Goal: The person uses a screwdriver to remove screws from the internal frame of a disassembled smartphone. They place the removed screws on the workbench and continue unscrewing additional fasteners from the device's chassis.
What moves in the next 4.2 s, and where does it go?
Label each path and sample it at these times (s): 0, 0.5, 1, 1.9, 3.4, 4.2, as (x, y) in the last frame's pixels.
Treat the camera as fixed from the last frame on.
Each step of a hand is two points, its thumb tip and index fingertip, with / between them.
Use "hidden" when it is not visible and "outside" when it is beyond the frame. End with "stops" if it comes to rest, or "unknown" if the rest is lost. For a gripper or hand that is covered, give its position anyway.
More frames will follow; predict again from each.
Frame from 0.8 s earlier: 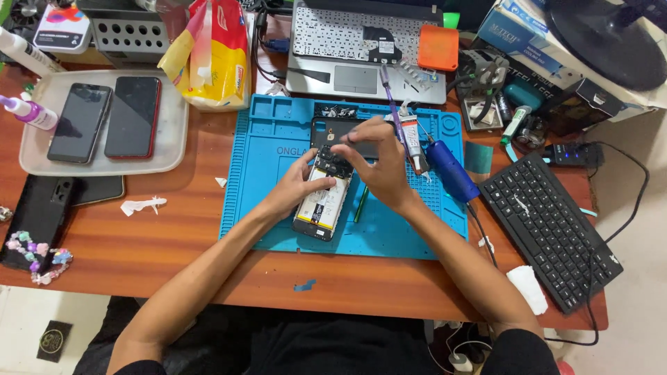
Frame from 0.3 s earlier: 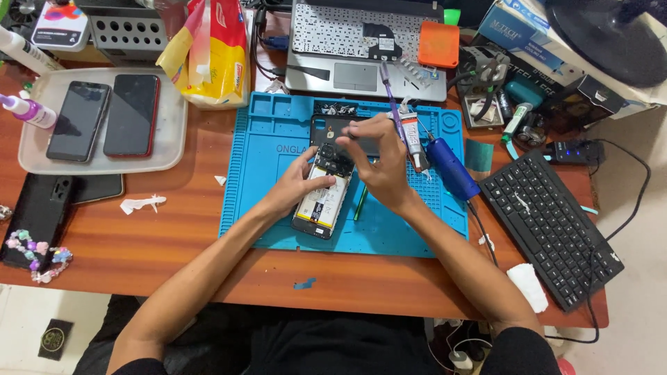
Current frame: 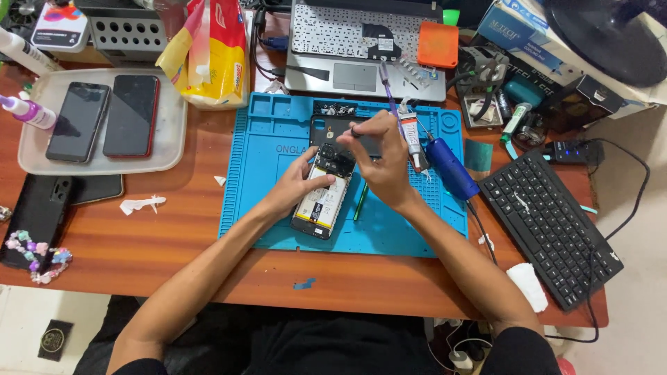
opened smartphone with exposed battery: (323, 192) (323, 192) (323, 206) (325, 203) (322, 190) (318, 188)
precision screwdriver: (350, 138) (343, 138) (363, 116) (373, 107) (360, 128) (354, 131)
left hand: (334, 185)/(332, 155) (336, 183)/(336, 154) (340, 203)/(348, 173) (342, 192)/(344, 149) (336, 167)/(336, 166) (327, 158)/(330, 168)
right hand: (344, 138)/(356, 130) (345, 137)/(353, 126) (363, 111)/(367, 89) (379, 96)/(385, 90) (360, 119)/(365, 109) (354, 128)/(358, 120)

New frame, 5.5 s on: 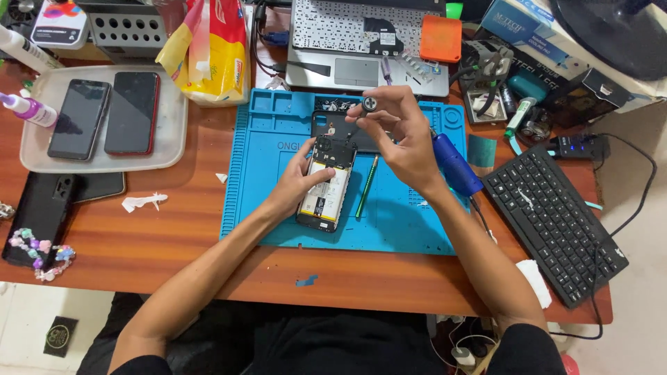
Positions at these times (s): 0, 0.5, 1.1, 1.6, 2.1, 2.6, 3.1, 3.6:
precision screwdriver: (359, 121) (354, 125) (335, 139) (335, 140) (335, 139) (334, 140) (335, 134) (393, 84)
right hand: (362, 121)/(366, 92) (355, 130)/(365, 104) (338, 145)/(343, 128) (332, 145)/(335, 136) (328, 145)/(334, 140) (334, 146)/(344, 137) (335, 141)/(343, 114) (395, 78)/(415, 66)

